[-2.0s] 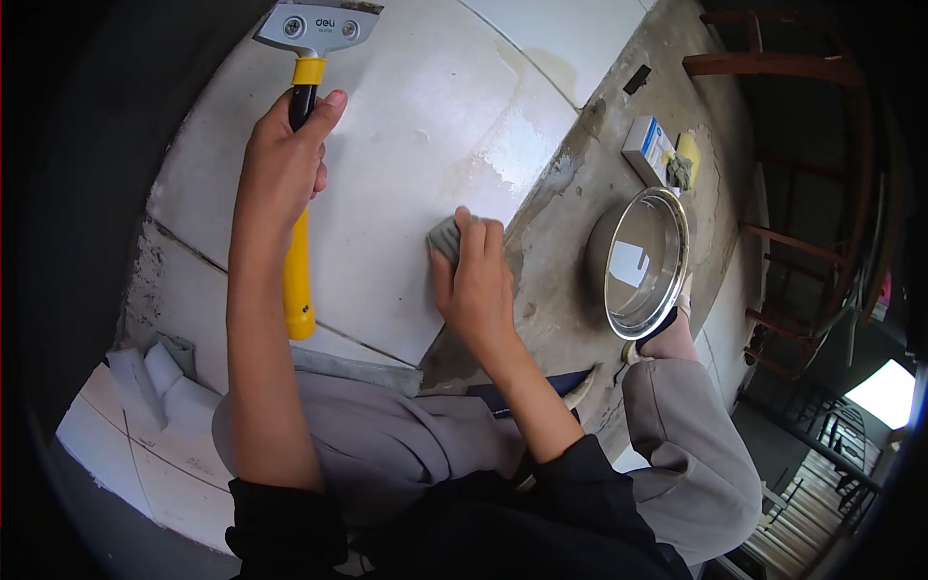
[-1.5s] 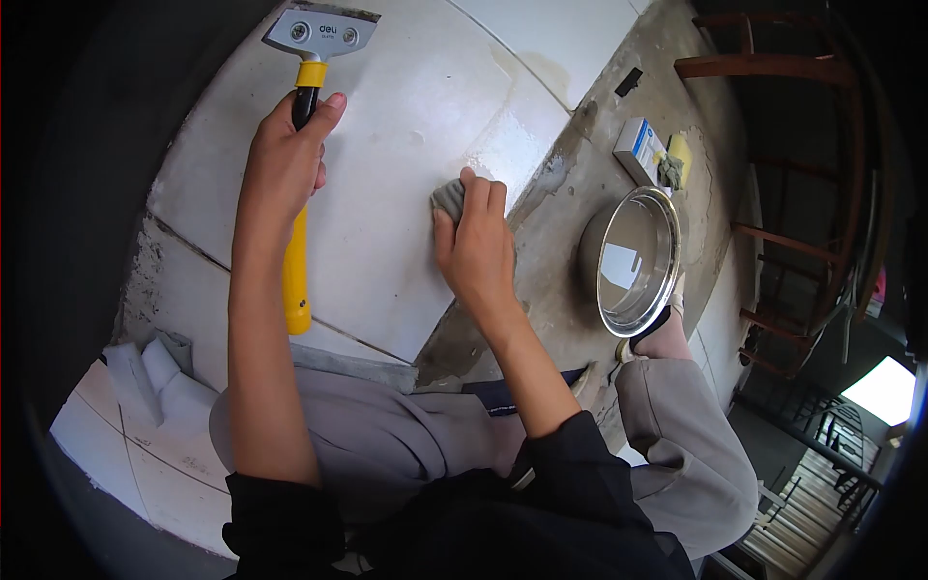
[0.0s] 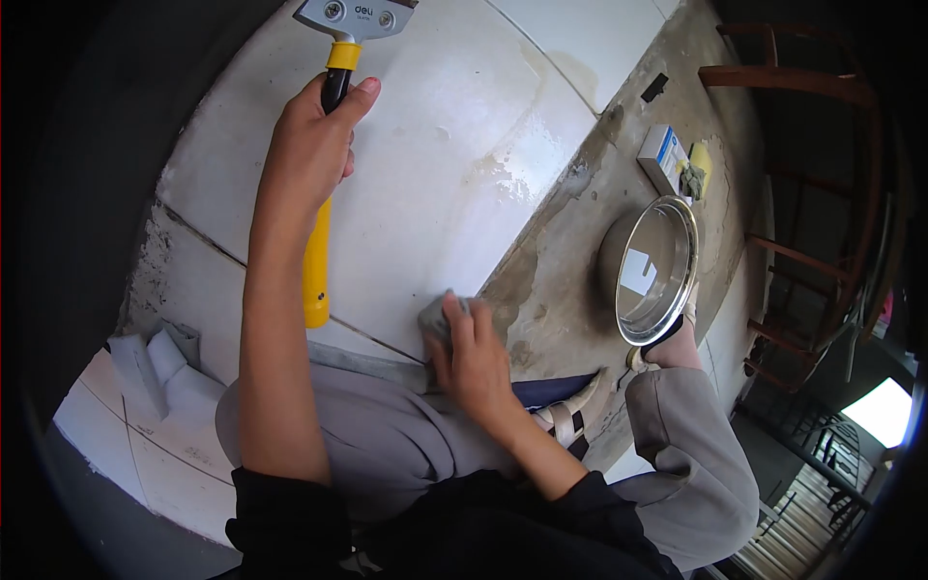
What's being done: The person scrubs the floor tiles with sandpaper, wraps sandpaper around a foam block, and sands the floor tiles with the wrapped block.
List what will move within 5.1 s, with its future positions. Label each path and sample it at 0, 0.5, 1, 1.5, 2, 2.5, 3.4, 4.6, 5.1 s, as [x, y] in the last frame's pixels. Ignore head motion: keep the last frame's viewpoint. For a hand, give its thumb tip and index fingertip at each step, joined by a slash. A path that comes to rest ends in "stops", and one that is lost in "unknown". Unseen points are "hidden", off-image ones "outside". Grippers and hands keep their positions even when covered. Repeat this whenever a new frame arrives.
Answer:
yellow-handled metal scraper: [322, 215] [321, 218] [319, 225] [325, 218] [326, 213] [323, 219] [316, 218] [303, 224] [307, 259]
foam block wrapped in gray sandpaper: [441, 319] [439, 340] [458, 303] [473, 270] [448, 334] [489, 277] [455, 328] [419, 355] [461, 286]
left hand: [383, 79]/[351, 118] [378, 83]/[349, 126] [374, 86]/[343, 129] [381, 86]/[348, 129] [380, 81]/[351, 123] [375, 83]/[347, 126] [375, 81]/[343, 119] [368, 75]/[339, 117] [373, 61]/[344, 108]
right hand: [440, 326]/[456, 280] [440, 348]/[452, 303] [450, 328]/[464, 288] [455, 299]/[478, 256] [453, 339]/[468, 298] [478, 302]/[495, 261] [454, 348]/[456, 304] [425, 363]/[413, 326] [450, 307]/[463, 268]

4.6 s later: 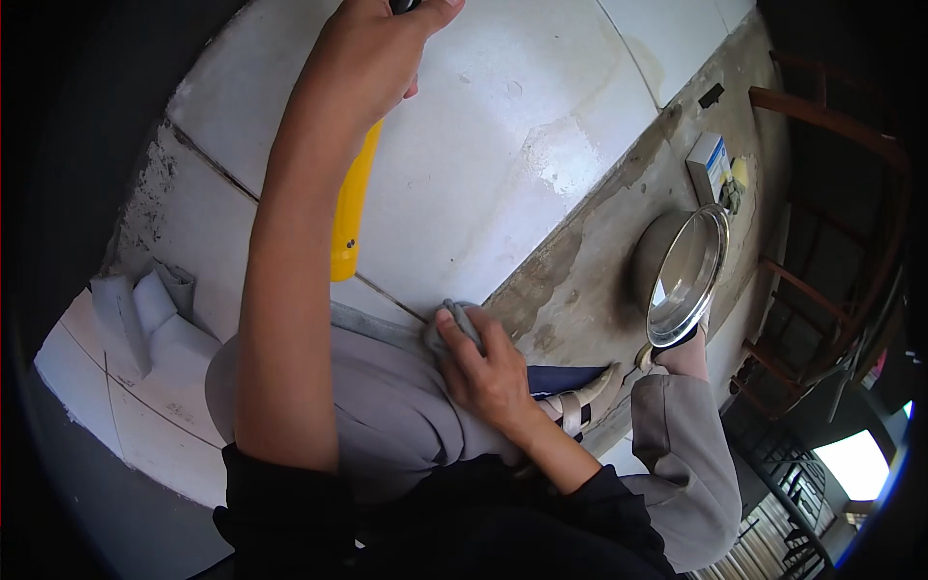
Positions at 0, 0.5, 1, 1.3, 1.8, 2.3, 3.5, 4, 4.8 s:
yellow-handled metal scraper: [364, 152] [382, 177] [168, 572] [253, 493] [267, 485] [280, 474] stops
foam block wrapped in gray sandpaper: [450, 328] [510, 258] [662, 346] [705, 390] [748, 430] [739, 459] outside outside outside
left hand: [464, 3]/[417, 42] outside/[449, 23] [92, 500]/[99, 483] [212, 446]/[216, 450] [237, 450]/[228, 448] [262, 438]/[246, 443] outside outside outside
right hand: [452, 337]/[451, 296] [492, 280]/[516, 239] [697, 347]/[674, 311] [732, 394]/[724, 359] [752, 448]/[763, 410] [752, 466]/[753, 441] outside outside outside

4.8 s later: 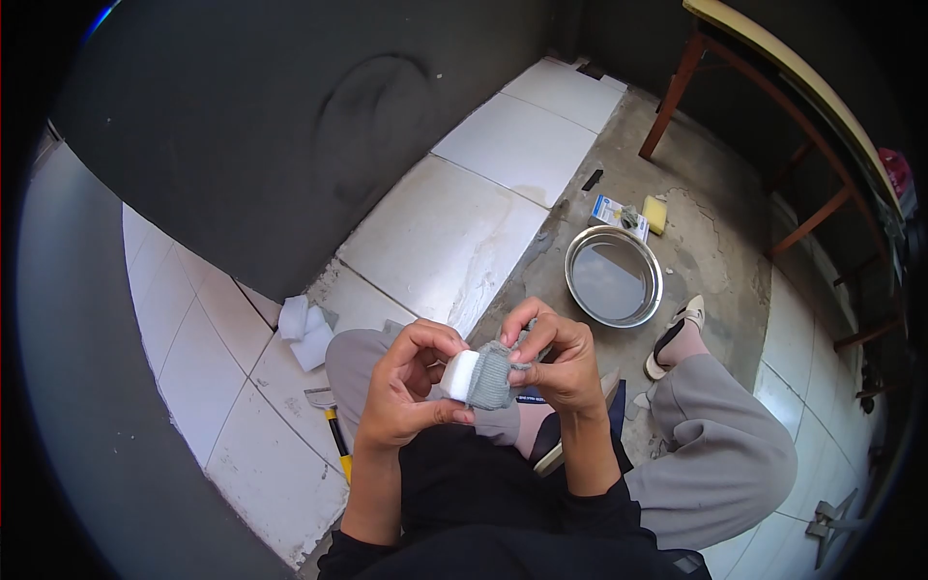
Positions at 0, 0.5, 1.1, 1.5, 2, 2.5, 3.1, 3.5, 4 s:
foam block wrapped in gray sandpaper: [481, 376] [476, 383] [471, 347] [493, 349] [594, 282] [568, 266] [567, 270] [567, 271] [592, 278]
left hand: [475, 423]/[454, 350] [461, 426]/[450, 348] [480, 380]/[453, 317] [483, 377]/[485, 318] [530, 292]/[522, 257] [557, 278]/[550, 275] [545, 269]/[542, 266] [546, 276]/[543, 273] [559, 307]/[561, 293]
right hand: [504, 387]/[517, 364] [501, 383]/[515, 366] [513, 344]/[506, 333] [511, 352]/[491, 314] [607, 283]/[604, 266] [580, 270]/[573, 260] [581, 277]/[571, 267] [581, 278]/[567, 270] [596, 278]/[599, 273]

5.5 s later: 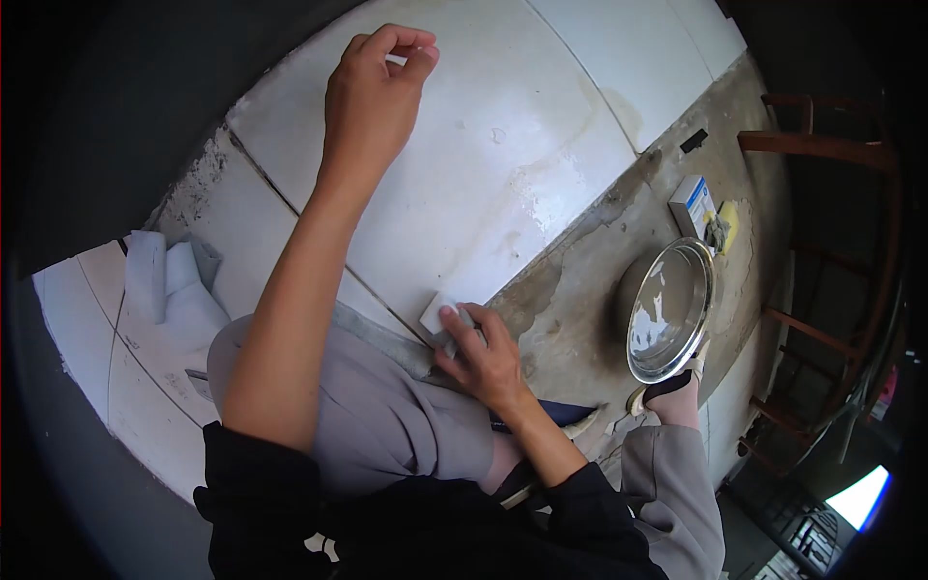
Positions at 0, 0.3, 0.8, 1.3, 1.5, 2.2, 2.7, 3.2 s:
foam block wrapped in gray sandpaper: [442, 319] [468, 284] [441, 307] [515, 246] [424, 324] [462, 292] [443, 322] [493, 258]
long white foam block: [145, 275] [145, 275] [145, 275] [145, 275] [150, 270] [242, 174] [377, 90] [377, 113]
left hand: [432, 55]/[427, 50] [456, 66]/[448, 58] [462, 76]/[451, 61] [147, 247]/[130, 217] [170, 275]/[134, 249] outside [401, 21]/[420, 25] [426, 18]/[431, 36]
right hand: [450, 336]/[458, 297] [466, 308]/[475, 266] [454, 319]/[453, 277] [495, 276]/[511, 243] [440, 331]/[446, 293] [458, 311]/[471, 271] [441, 341]/[448, 297] [476, 286]/[494, 244]

